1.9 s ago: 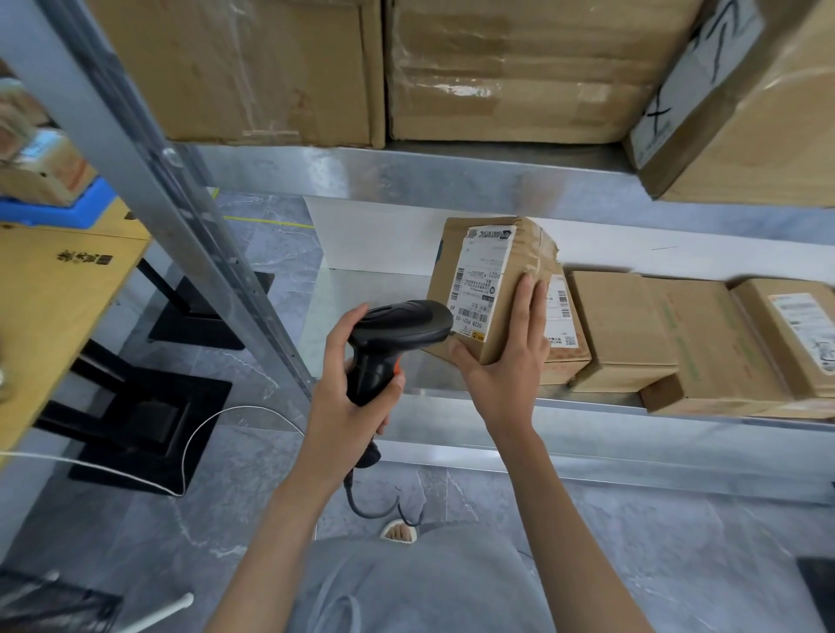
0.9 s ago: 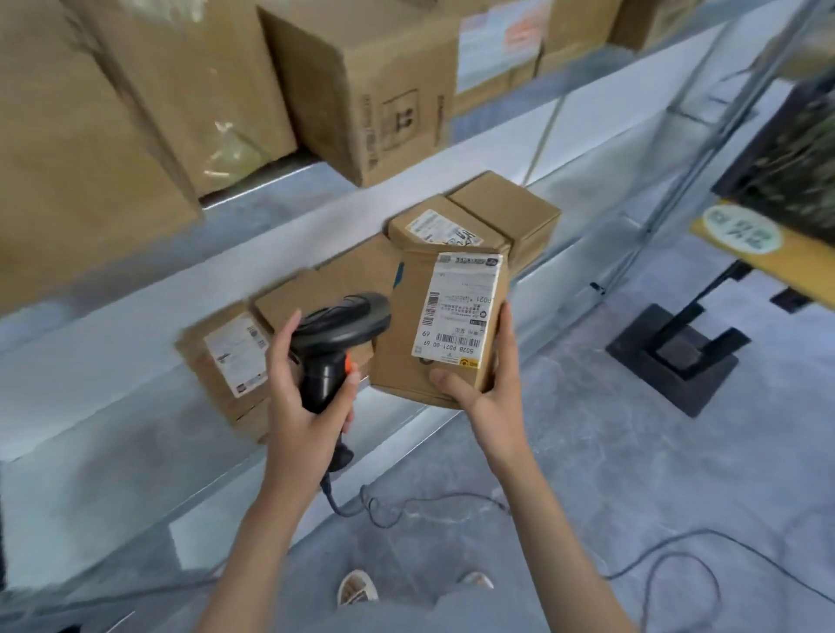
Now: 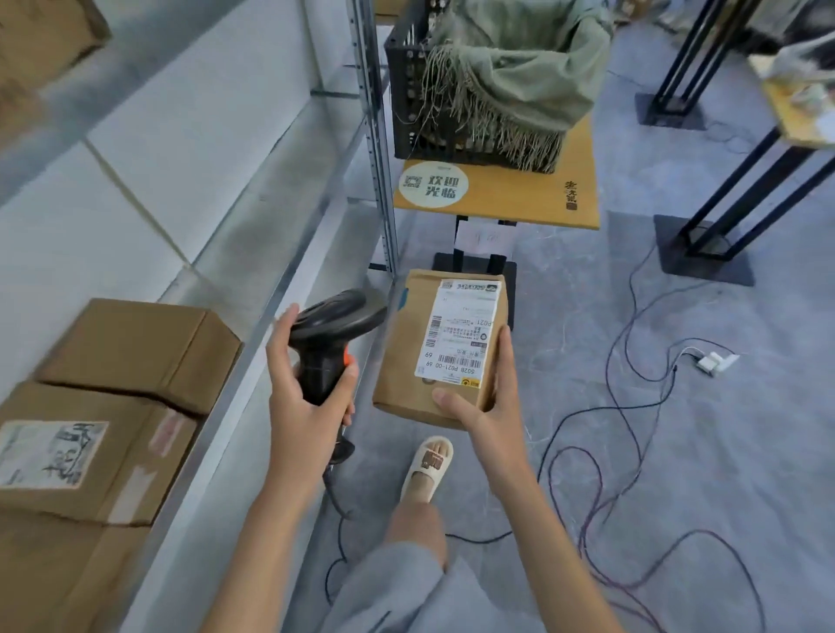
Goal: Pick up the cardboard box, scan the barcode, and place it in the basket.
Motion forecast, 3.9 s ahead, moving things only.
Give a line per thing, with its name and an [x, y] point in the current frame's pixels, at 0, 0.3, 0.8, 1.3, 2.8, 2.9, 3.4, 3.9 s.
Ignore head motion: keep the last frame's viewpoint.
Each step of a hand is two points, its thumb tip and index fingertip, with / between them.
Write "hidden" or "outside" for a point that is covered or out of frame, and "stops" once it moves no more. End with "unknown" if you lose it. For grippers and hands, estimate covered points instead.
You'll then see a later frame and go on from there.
black handheld barcode scanner: [327, 346] [372, 197] [407, 109] [455, 26] [466, 1] outside outside outside
cardboard box with yellow-cornered white label: [444, 346] [446, 215] [471, 137] [515, 67] [504, 60] [505, 65] [504, 71] [514, 48]
left hand: [349, 367]/[303, 306] [386, 220]/[355, 162] [417, 135]/[395, 76] [464, 49]/outside [472, 21]/outside [473, 18]/outside [476, 13]/outside [460, 6]/outside
right hand: [435, 397]/[501, 325] [439, 250]/[496, 198] [461, 165]/[513, 125] [512, 88]/[556, 55] [483, 89]/[502, 56] [487, 93]/[504, 60] [478, 94]/[504, 66] [482, 56]/[500, 34]

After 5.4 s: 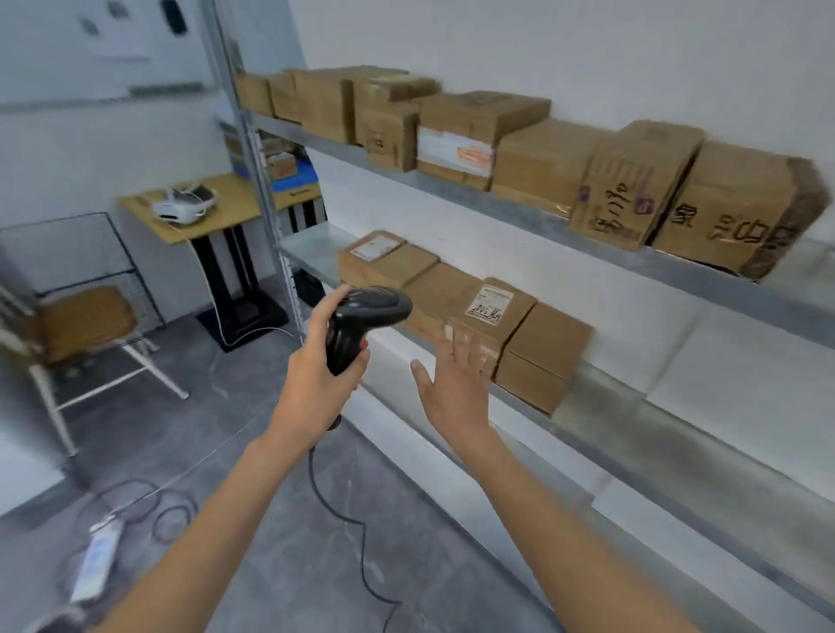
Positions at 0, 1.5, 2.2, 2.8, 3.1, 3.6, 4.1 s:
black handheld barcode scanner: [356, 324] [262, 212] [300, 208] [306, 214] [314, 222] [305, 234] [292, 217]
cardboard box with red print and white label: [369, 255] [369, 255] [369, 255] [350, 244] [353, 255] [332, 234] [329, 235]
left hand: [367, 345]/[349, 284] [270, 232]/[252, 189] [304, 224]/[298, 189] [309, 227]/[304, 198] [316, 229]/[313, 211] [308, 240]/[303, 224] [297, 226]/[291, 204]
right hand: [416, 357]/[442, 320] [324, 252]/[336, 232] [350, 238]/[368, 233] [329, 238]/[349, 233] [345, 246]/[376, 248] [314, 233]/[340, 221] [319, 230]/[342, 221]

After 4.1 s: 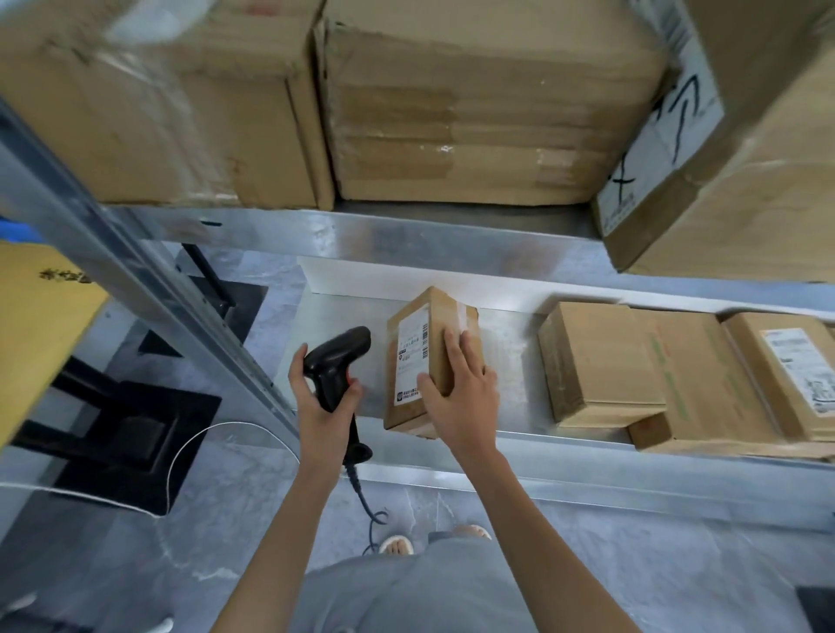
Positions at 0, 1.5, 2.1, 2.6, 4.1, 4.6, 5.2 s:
black handheld barcode scanner: [334, 368] [327, 368] [321, 374] [322, 374] [293, 373] [315, 375] [573, 367]
cardboard box with red print and white label: [432, 362] [430, 349] [429, 350] [407, 360] [416, 347] [427, 352] [691, 416]
left hand: [360, 382]/[309, 342] [328, 406]/[325, 343] [316, 416]/[317, 355] [311, 413]/[310, 362] [288, 426]/[279, 357] [309, 424]/[302, 365] [564, 409]/[579, 338]
right hand: [423, 371]/[450, 324] [442, 360]/[433, 296] [442, 362]/[433, 294] [421, 373]/[410, 301] [436, 362]/[422, 291] [445, 371]/[438, 298] [730, 474]/[786, 400]

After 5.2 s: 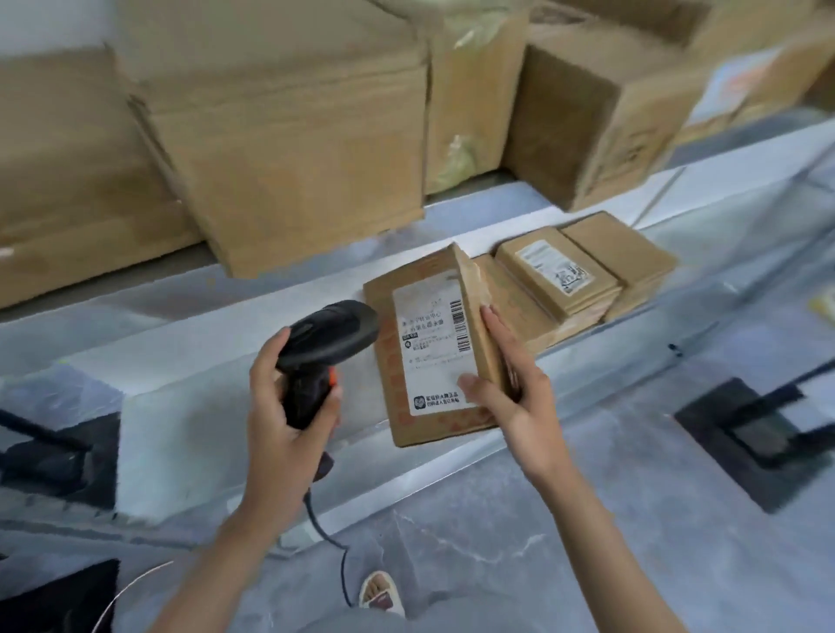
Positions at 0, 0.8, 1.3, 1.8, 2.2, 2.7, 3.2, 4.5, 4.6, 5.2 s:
black handheld barcode scanner: [317, 356] [792, 354] outside outside outside outside outside outside stops
cardboard box with red print and white label: [436, 347] outside outside outside outside outside outside outside outside outside
left hand: [341, 391]/[293, 335] [786, 386]/[817, 316] outside outside outside outside outside outside outside outside
right hand: [459, 378]/[477, 306] outside outside outside outside outside outside outside outside outside

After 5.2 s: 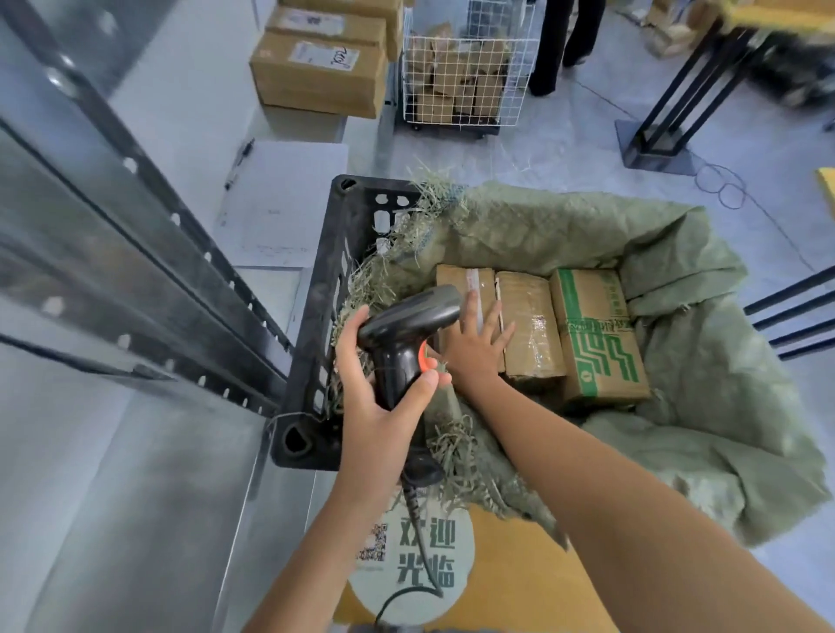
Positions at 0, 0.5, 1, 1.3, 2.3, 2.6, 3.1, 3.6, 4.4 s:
black handheld barcode scanner: [401, 342] [336, 514] hidden hidden hidden hidden hidden hidden hidden
cardboard box with red print and white label: [467, 307] [484, 355] [484, 355] hidden hidden hidden hidden hidden hidden
left hand: [438, 375]/[377, 306] [392, 511]/[280, 503] unknown
right hand: [432, 338]/[451, 302] [450, 325]/[467, 274] outside unknown

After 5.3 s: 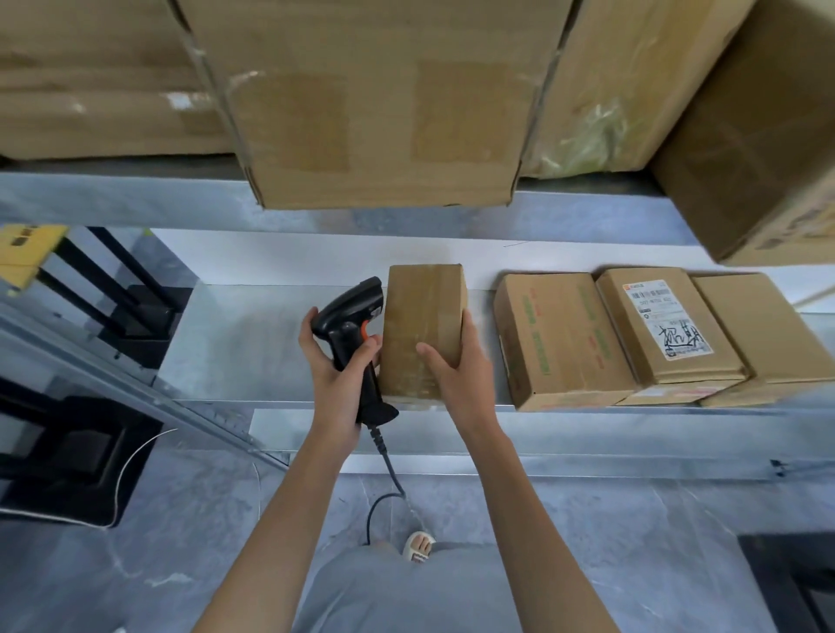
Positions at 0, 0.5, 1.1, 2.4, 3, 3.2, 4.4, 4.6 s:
black handheld barcode scanner: [347, 329] [357, 346] [319, 333] [358, 330] [368, 342] [380, 351] outside outside
cardboard box with orange-edged white label: [424, 333] [441, 345] [442, 338] [458, 315] [485, 342] [506, 370] outside outside
left hand: [373, 339]/[322, 308] [383, 356]/[329, 326] [342, 349]/[295, 300] [375, 359]/[345, 298] [388, 371]/[357, 310] [397, 381]/[366, 315] outside outside
right hand: [419, 342]/[459, 308] [397, 363]/[465, 332] [440, 344]/[469, 307] [472, 340]/[507, 289] [499, 370]/[540, 324] [521, 401]/[566, 360] outside outside

